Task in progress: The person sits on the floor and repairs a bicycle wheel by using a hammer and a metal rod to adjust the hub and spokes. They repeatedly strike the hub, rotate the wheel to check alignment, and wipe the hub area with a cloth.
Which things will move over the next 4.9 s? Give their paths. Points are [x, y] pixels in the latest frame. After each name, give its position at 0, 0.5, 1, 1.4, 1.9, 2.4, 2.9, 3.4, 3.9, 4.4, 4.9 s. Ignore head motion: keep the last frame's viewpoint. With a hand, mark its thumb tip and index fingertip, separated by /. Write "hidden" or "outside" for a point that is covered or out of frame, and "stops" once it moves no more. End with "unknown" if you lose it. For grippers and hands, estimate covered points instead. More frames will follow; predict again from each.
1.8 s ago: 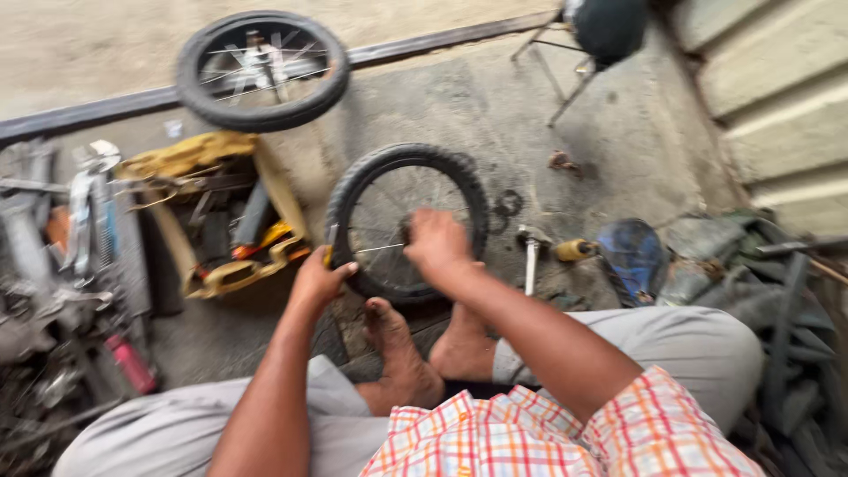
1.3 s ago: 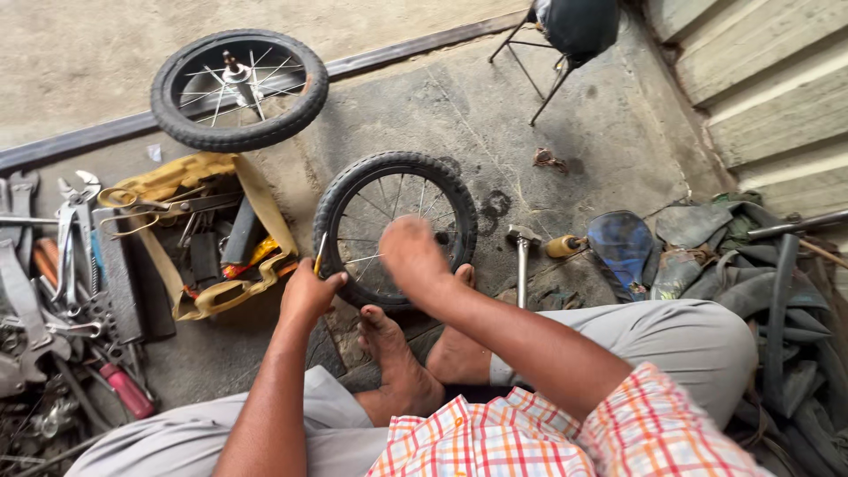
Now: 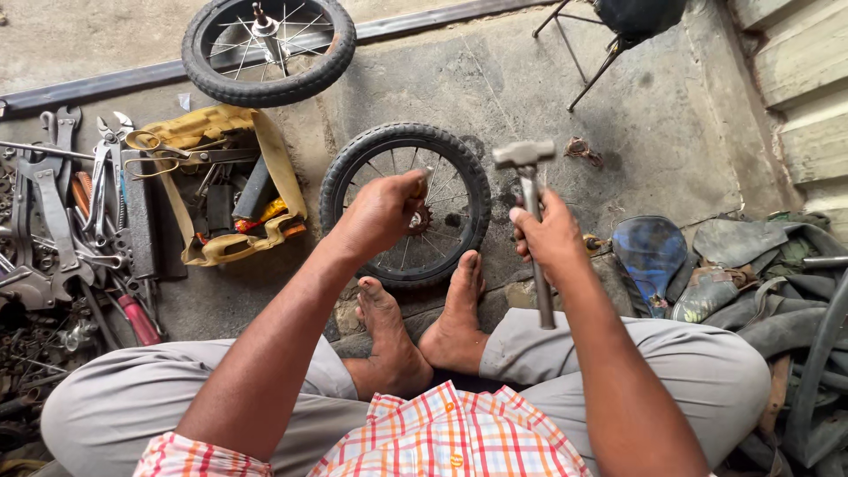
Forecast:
small bicycle wheel with sprocket: [405, 205] [405, 205] [405, 205] [405, 205] [405, 205] [405, 205] [405, 205] [405, 205] [395, 204] [389, 204] [405, 231]
steel hammer: [533, 212] [456, 159] [465, 142] [448, 134] [432, 121] [419, 111] [412, 123] [561, 251] [542, 245] stops
thin metal rod with yellow grip: [421, 186] [418, 187] [413, 181] [402, 180] [395, 176] [389, 173] [377, 177] [331, 244] [318, 263] [306, 283] [292, 303]
left hand: [416, 198]/[415, 191] [420, 196]/[420, 188] [412, 198]/[409, 189] [411, 196]/[408, 187] [393, 197]/[402, 188] [391, 191]/[394, 185] [387, 189]/[386, 184] [326, 261]/[330, 257] [347, 246]/[320, 236] [359, 233]/[342, 218] [393, 243]/[370, 216]
right hand: [516, 212]/[521, 205] [476, 197]/[474, 150] [485, 175]/[488, 132] [470, 170]/[468, 132] [455, 154]/[452, 117] [452, 139]/[447, 117] [435, 149]/[433, 123] [545, 243]/[550, 246] [388, 220]/[426, 192] [401, 231]/[431, 194] [434, 237]/[461, 218]

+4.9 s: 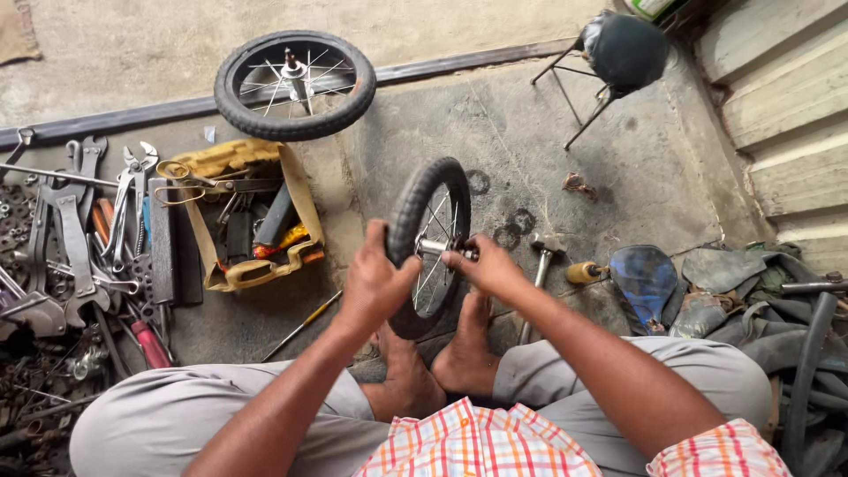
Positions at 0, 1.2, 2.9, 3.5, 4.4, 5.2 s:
small bicycle wheel with sprocket: [429, 246] [483, 271] [439, 251] [444, 229] [503, 244] [411, 207]
left hand: [413, 259]/[390, 235] [467, 281]/[431, 268] [390, 226]/[384, 214] [472, 274]/[469, 292] [538, 237]/[530, 199] [381, 218]/[343, 192]
right hand: [446, 256]/[470, 238] [493, 283]/[506, 262] [488, 248]/[485, 255] [750, 358]/[751, 346] [806, 410]/[813, 406] [592, 333]/[596, 326]

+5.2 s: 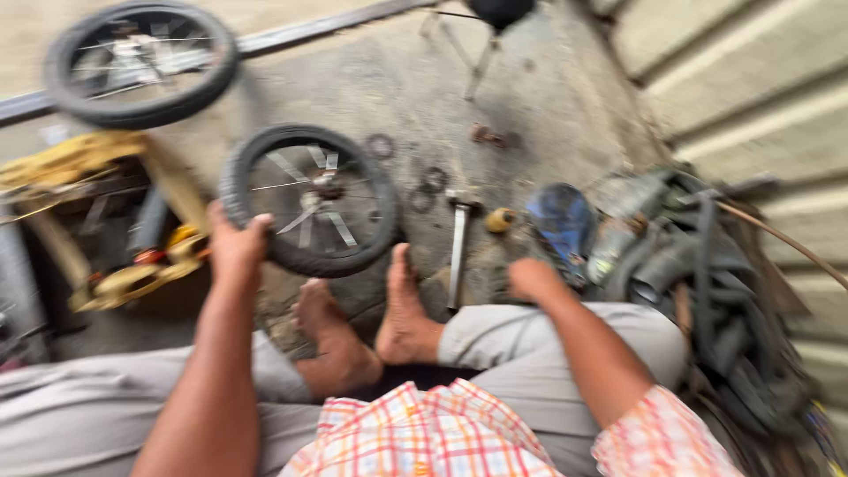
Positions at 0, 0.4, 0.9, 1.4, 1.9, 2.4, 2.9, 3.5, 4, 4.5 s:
small bicycle wheel with sprocket: [311, 200] [269, 196] [269, 196] [269, 196] [269, 196] [269, 196] [278, 206] [288, 218] [266, 243] [262, 249]
beige cloth with red trim: hidden outside outside outside outside outside hidden [497, 227] [397, 260] [361, 237]
dark green crumpled rag: [506, 281] hidden hidden hidden hidden hidden hidden [564, 271] stops
left hand: [267, 217]/[220, 197] [24, 357]/outside outside outside outside unknown
right hand: [515, 288]/[518, 280] [327, 220]/[330, 205] [156, 245]/[155, 216] [76, 319]/[68, 278] [280, 285]/[282, 249] [267, 310]/[268, 257] outside/[174, 459] [450, 235]/[474, 222] [379, 235]/[382, 198] [337, 298]/[329, 279]

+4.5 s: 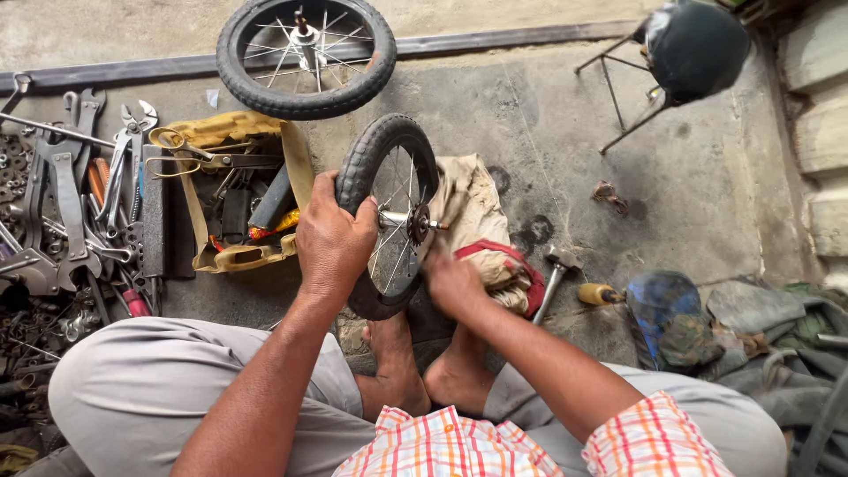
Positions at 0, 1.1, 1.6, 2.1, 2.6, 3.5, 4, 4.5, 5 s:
small bicycle wheel with sprocket: [388, 216] [392, 259] [387, 232] [390, 242] [395, 257] [470, 213] [455, 195] [455, 178] [460, 184]
beige cloth with red trim: [477, 232] [418, 141] [449, 173] [454, 259] [460, 280] [556, 285] [511, 181] [511, 172] [499, 209]
left hand: [370, 202]/[342, 180] [370, 171]/[350, 180] [371, 175]/[347, 179] [381, 175]/[354, 180] [386, 194]/[357, 188] [469, 186]/[454, 160] [456, 171]/[458, 114] [448, 144]/[447, 98] [454, 160]/[450, 110]
right hand: [435, 282]/[433, 262] [401, 206]/[392, 189] [428, 202]/[429, 192] [453, 237]/[456, 216] [424, 333]/[422, 307] [581, 256]/[592, 241] [500, 155]/[497, 135] [500, 155]/[513, 149] [457, 210]/[468, 195]

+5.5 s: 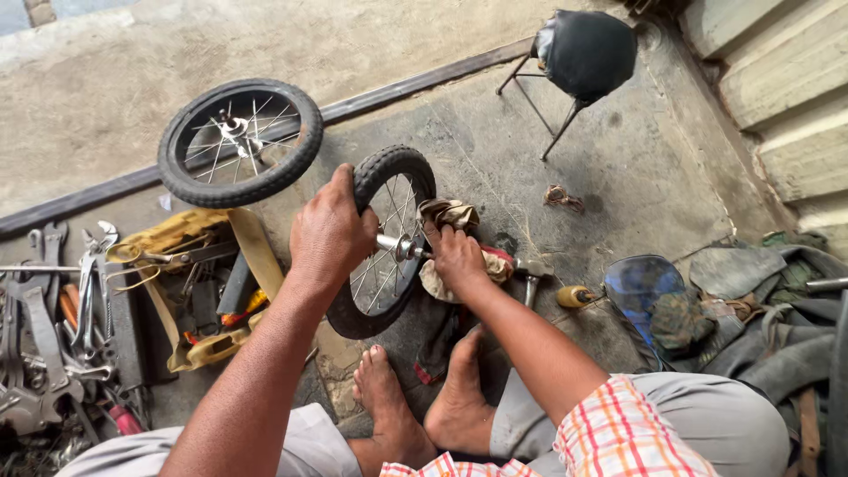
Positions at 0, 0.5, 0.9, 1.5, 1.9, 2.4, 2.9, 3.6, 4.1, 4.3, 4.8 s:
small bicycle wheel with sprocket: [380, 241] [381, 251] [394, 263] [357, 292] [363, 328] [353, 317] [355, 312] [362, 317] [370, 331] [365, 320] [367, 325]
beige cloth with red trim: [458, 254] [444, 291] [398, 355] [443, 280] [419, 266] [401, 272] [456, 209] [448, 240] [456, 288] [449, 278] [453, 288]
left hand: [363, 209]/[347, 177] [359, 225]/[335, 180] [379, 251]/[348, 212] [330, 248]/[310, 229] [333, 241]/[317, 243] [331, 236]/[315, 240] [329, 231]/[310, 240] [347, 239]/[327, 243] [355, 245]/[333, 250] [343, 239]/[322, 244] [343, 246]/[323, 253]
right hand: [441, 248]/[429, 216] [403, 325]/[398, 295] [385, 304]/[388, 298] [476, 229]/[477, 211] [362, 312]/[351, 299] [395, 244]/[389, 234] [506, 151]/[509, 158] [388, 247]/[392, 237] [421, 308]/[427, 292] [436, 288]/[424, 264] [427, 339]/[414, 310]

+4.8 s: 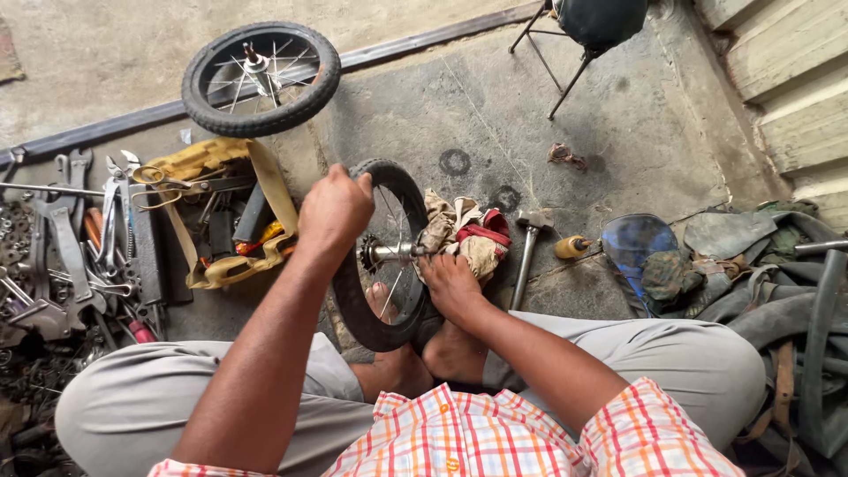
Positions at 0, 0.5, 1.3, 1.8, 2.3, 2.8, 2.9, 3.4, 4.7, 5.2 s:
small bicycle wheel with sprocket: [380, 254] [399, 266] [424, 216] [382, 207] [378, 187] [376, 193] [377, 192] [383, 203] [405, 197] [403, 195]
beige cloth with red trim: [462, 236] [455, 306] [553, 241] [469, 191] [461, 162] [440, 237] [452, 230] [456, 238] [452, 254] [445, 274]
left hand: [362, 175]/[341, 184] [390, 183]/[378, 166] [383, 139]/[375, 158] [380, 164]/[351, 136] [366, 148]/[342, 123] [366, 153]/[343, 135] [367, 154]/[343, 135] [379, 160]/[357, 141] [399, 195]/[370, 154] [389, 201]/[363, 166]
right hand: [434, 283]/[423, 255] [448, 332]/[427, 322] [591, 222]/[597, 205] [470, 159]/[469, 138] [420, 150]/[423, 136] [428, 215]/[435, 206] [424, 234]/[431, 209] [427, 270]/[422, 242] [412, 275]/[410, 249] [396, 288]/[406, 245]

